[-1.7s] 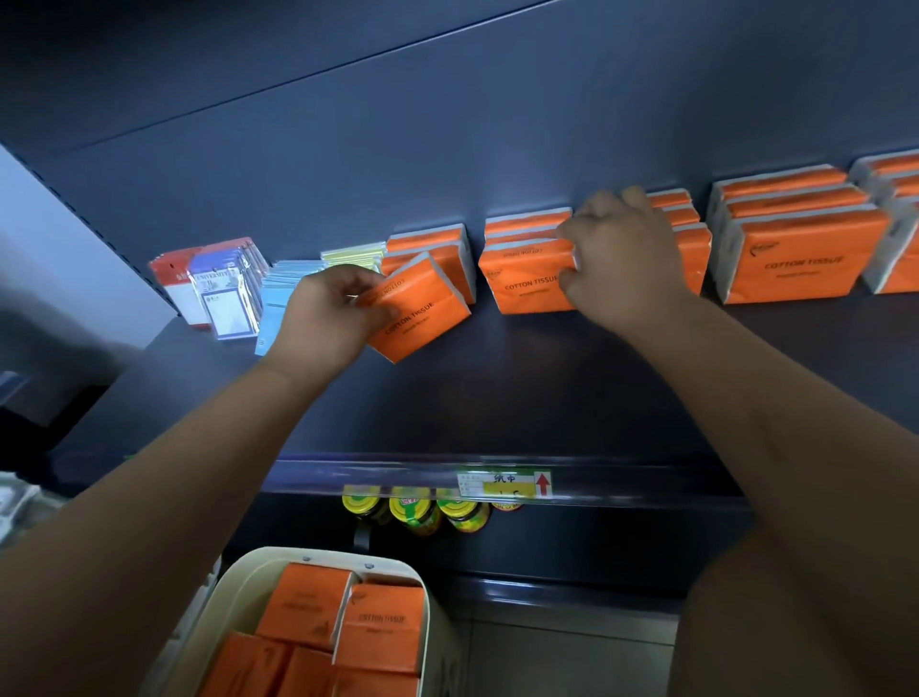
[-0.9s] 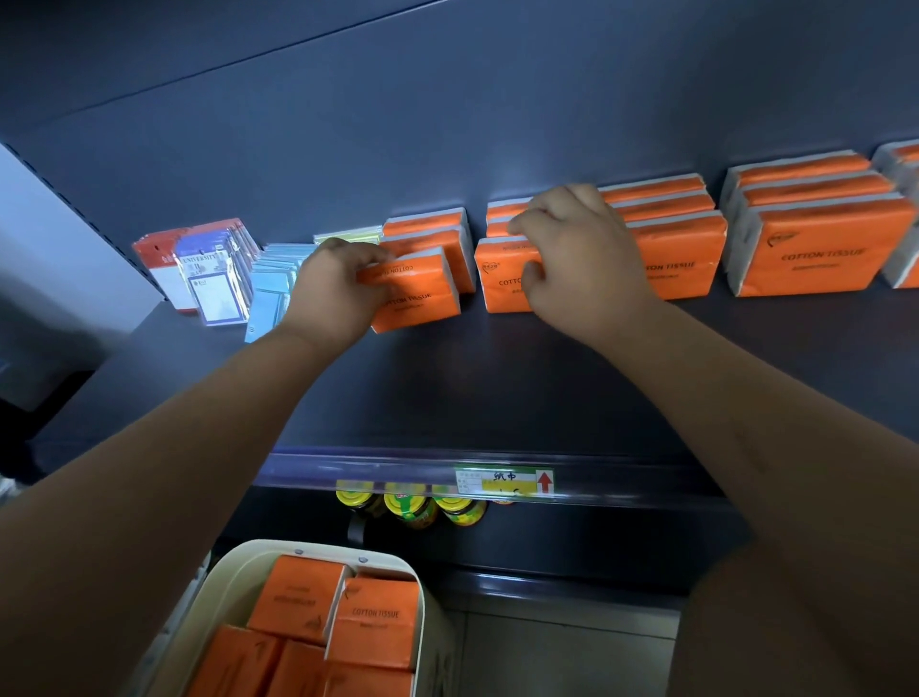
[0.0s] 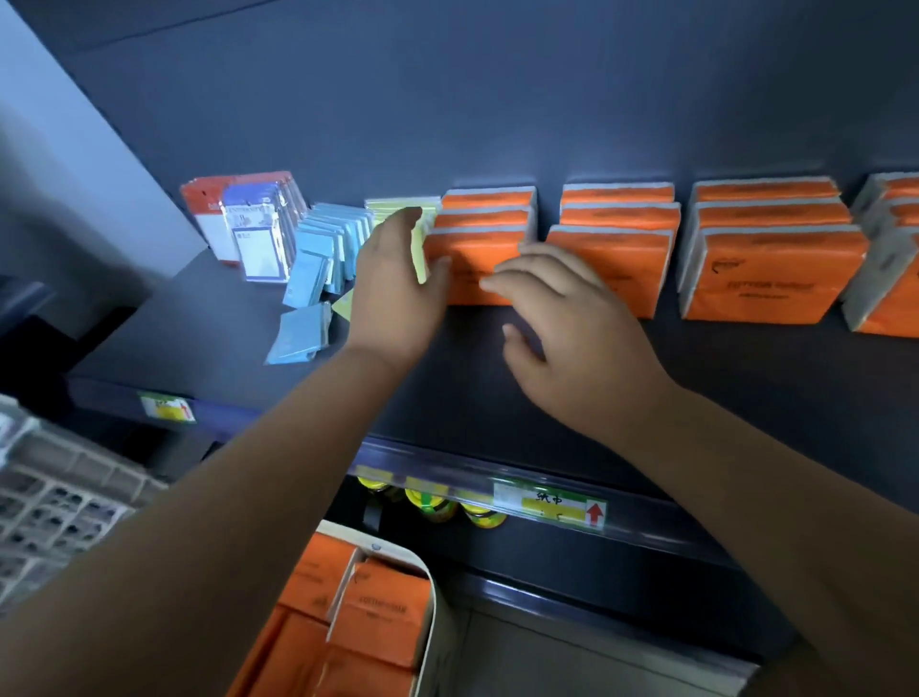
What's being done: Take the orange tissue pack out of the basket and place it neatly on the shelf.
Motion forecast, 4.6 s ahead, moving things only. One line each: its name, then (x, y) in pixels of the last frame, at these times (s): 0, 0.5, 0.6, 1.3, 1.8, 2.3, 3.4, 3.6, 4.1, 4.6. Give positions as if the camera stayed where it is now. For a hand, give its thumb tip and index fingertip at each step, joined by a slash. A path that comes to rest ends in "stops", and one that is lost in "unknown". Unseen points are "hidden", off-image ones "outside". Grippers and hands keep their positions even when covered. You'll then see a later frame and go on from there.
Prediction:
orange tissue pack: hidden outside outside outside outside (189, 625) (883, 367) outside outside outside
orange tissue pack: (382, 611) (382, 611) (382, 611) (386, 606) (379, 606) (353, 500) outside outside outside outside
left hand: (440, 262)/(417, 221) (193, 655)/(180, 621) outside/(163, 690) outside outside (168, 632)/(166, 596) (712, 354)/(699, 303) (831, 335)/(832, 291) outside outside
right hand: (523, 327)/(494, 286) (326, 623)/(276, 583) (314, 662)/(270, 619) (380, 648)/(379, 631) (375, 641)/(386, 600) (343, 537)/(344, 478) outside outside outside outside

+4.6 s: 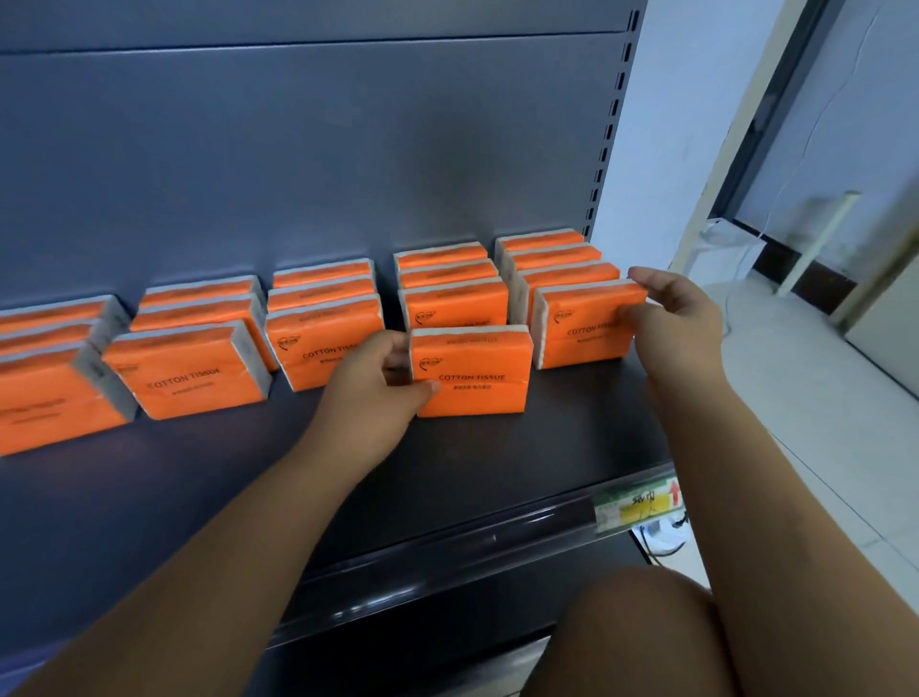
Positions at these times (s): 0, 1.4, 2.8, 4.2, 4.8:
orange tissue pack: (470, 372) (465, 343) (451, 349) stops
left hand: (435, 383)/(435, 346) (429, 354)/(420, 347) outside outside outside
right hand: (631, 317)/(631, 277) (534, 336)/(526, 331) (2, 500)/(59, 382) outside outside

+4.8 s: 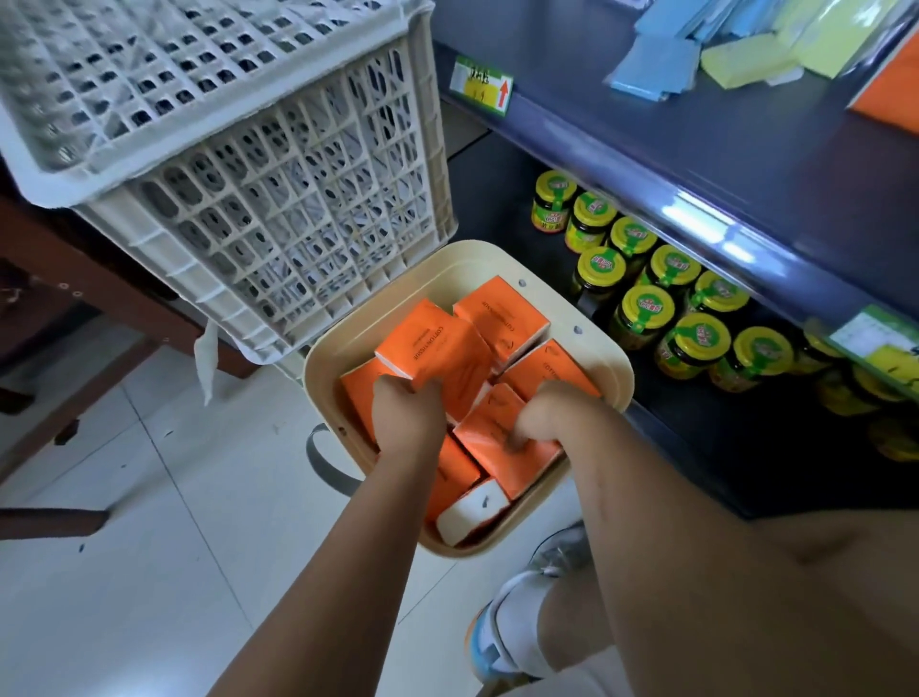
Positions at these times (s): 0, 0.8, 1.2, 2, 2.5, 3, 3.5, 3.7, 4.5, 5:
orange tissue pack: (429, 349) outside outside outside outside outside outside outside outside outside
orange tissue pack: (504, 437) outside hidden outside outside outside stops
left hand: (429, 377)/(417, 384) outside unknown
right hand: (504, 447)/(535, 408) outside outside outside outside outside outside outside outside outside

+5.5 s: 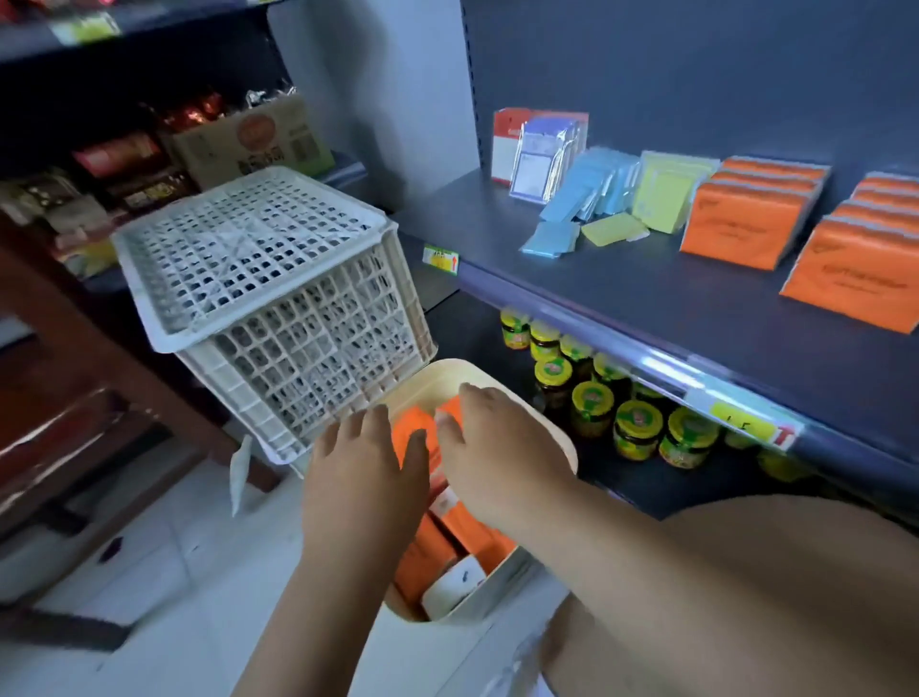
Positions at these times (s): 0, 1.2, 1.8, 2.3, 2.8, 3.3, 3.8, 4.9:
orange tissue pack: hidden (461, 405) (447, 423) (451, 454) (483, 371) (725, 226) (808, 205) (732, 226)
orange tissue pack: hidden (422, 442) (400, 472) (402, 495) (432, 425) (604, 273) (646, 170) (657, 172)
left hand: (417, 433)/(385, 416) (414, 453)/(396, 444) (408, 466)/(373, 453) (402, 481)/(376, 460) (420, 407)/(412, 404) (587, 264)/(574, 248) (622, 187)/(602, 169) (631, 190)/(624, 171)
right hand: (443, 411)/(461, 415) (465, 425)/(486, 421) (450, 460)/(468, 400) (445, 447)/(472, 430) (476, 349)/(486, 340) (728, 219)/(759, 186) (844, 196)/(881, 145) (776, 233)/(805, 212)

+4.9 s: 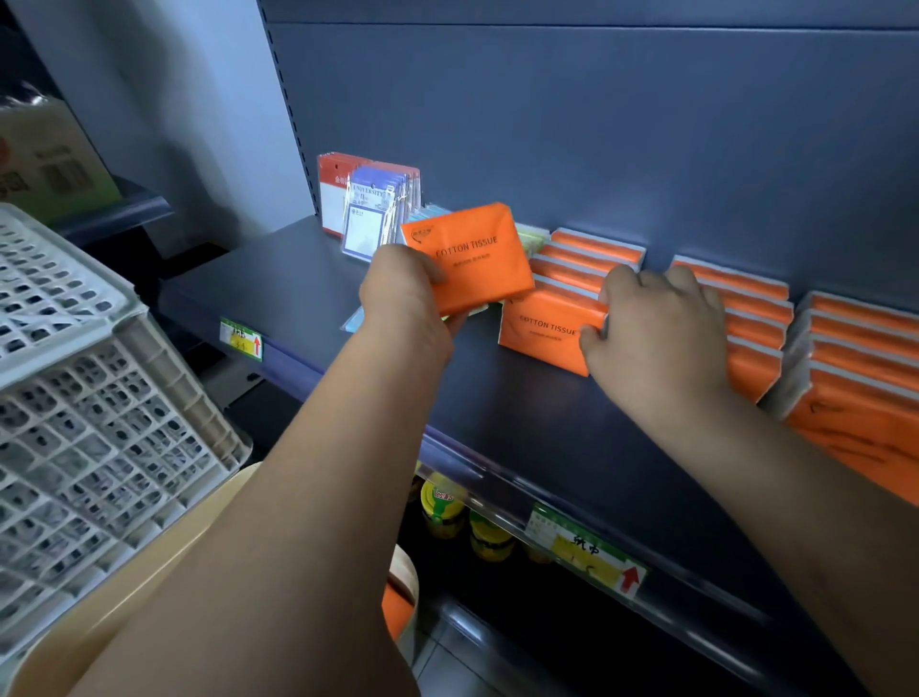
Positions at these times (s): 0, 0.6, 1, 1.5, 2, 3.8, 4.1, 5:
orange tissue pack: (553, 326) (559, 296) stops
orange tissue pack: (470, 259) (528, 335) (543, 349) (540, 348) (515, 346) hidden hidden hidden
orange tissue pack: hidden hidden hidden hidden hidden (225, 591) (244, 607) (242, 524)
orange tissue pack: hidden hidden hidden hidden hidden (279, 565) (293, 578) (339, 447)
left hand: (443, 280)/(433, 255) (470, 354)/(479, 326) (507, 339)/(508, 331) (507, 308)/(503, 317) (472, 309)/(464, 305) (195, 599)/(185, 581) (246, 623)/(205, 600) (202, 551)/(175, 500)
right hand: (598, 327)/(622, 307) (581, 343)/(580, 368) (592, 353)/(597, 379) (587, 350)/(577, 376) (540, 344)/(538, 305) (276, 567)/(264, 522) (291, 548)/(280, 534) (391, 435)/(466, 421)

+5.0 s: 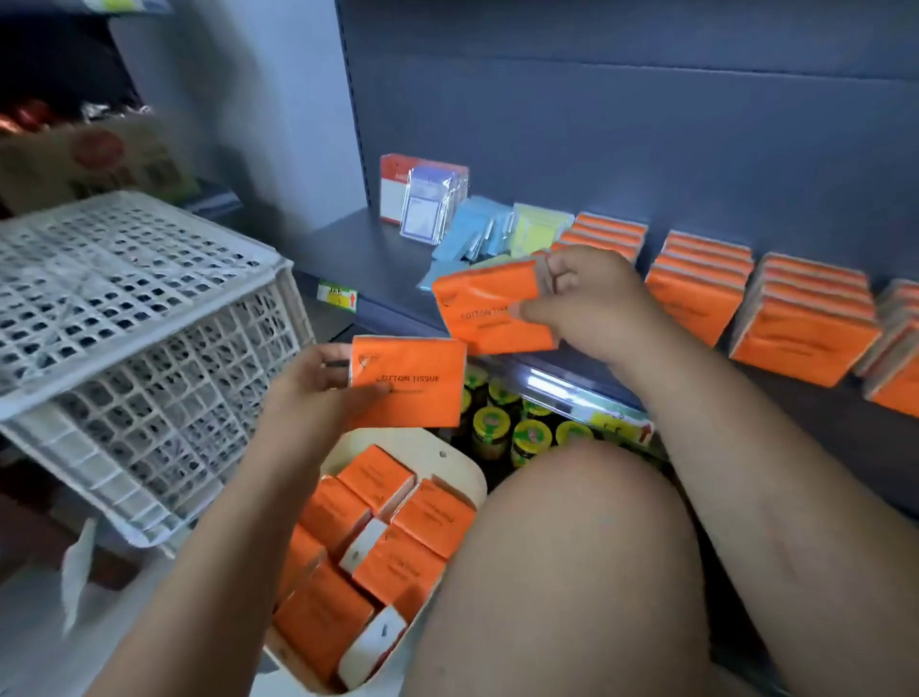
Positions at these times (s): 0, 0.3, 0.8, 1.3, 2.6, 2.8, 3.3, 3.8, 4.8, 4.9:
orange tissue pack: (406, 382) (546, 281) (595, 294) (634, 323) (693, 327) (686, 324) (690, 316) stops
orange tissue pack: (495, 308) (665, 284) (799, 295) (763, 328) (820, 369) (818, 372) (834, 367) (810, 362) (822, 350) (827, 349)
left hand: (385, 396)/(368, 365) (519, 298)/(499, 267) (581, 304)/(564, 283) (607, 327)/(606, 299) (653, 311)/(656, 294) (644, 308)/(651, 287) (778, 373)/(803, 353) (772, 374)/(773, 339) (780, 386)/(781, 349) (785, 387)/(782, 351)
right hand: (508, 315)/(552, 306) (685, 291)/(690, 273) (821, 296)/(865, 330) (786, 324)/(829, 343) (862, 367)/(863, 360) (862, 370)/(862, 364) (862, 375)/(864, 367) (853, 374)/(848, 381) (866, 364)/(881, 351) (859, 353)/(880, 328)

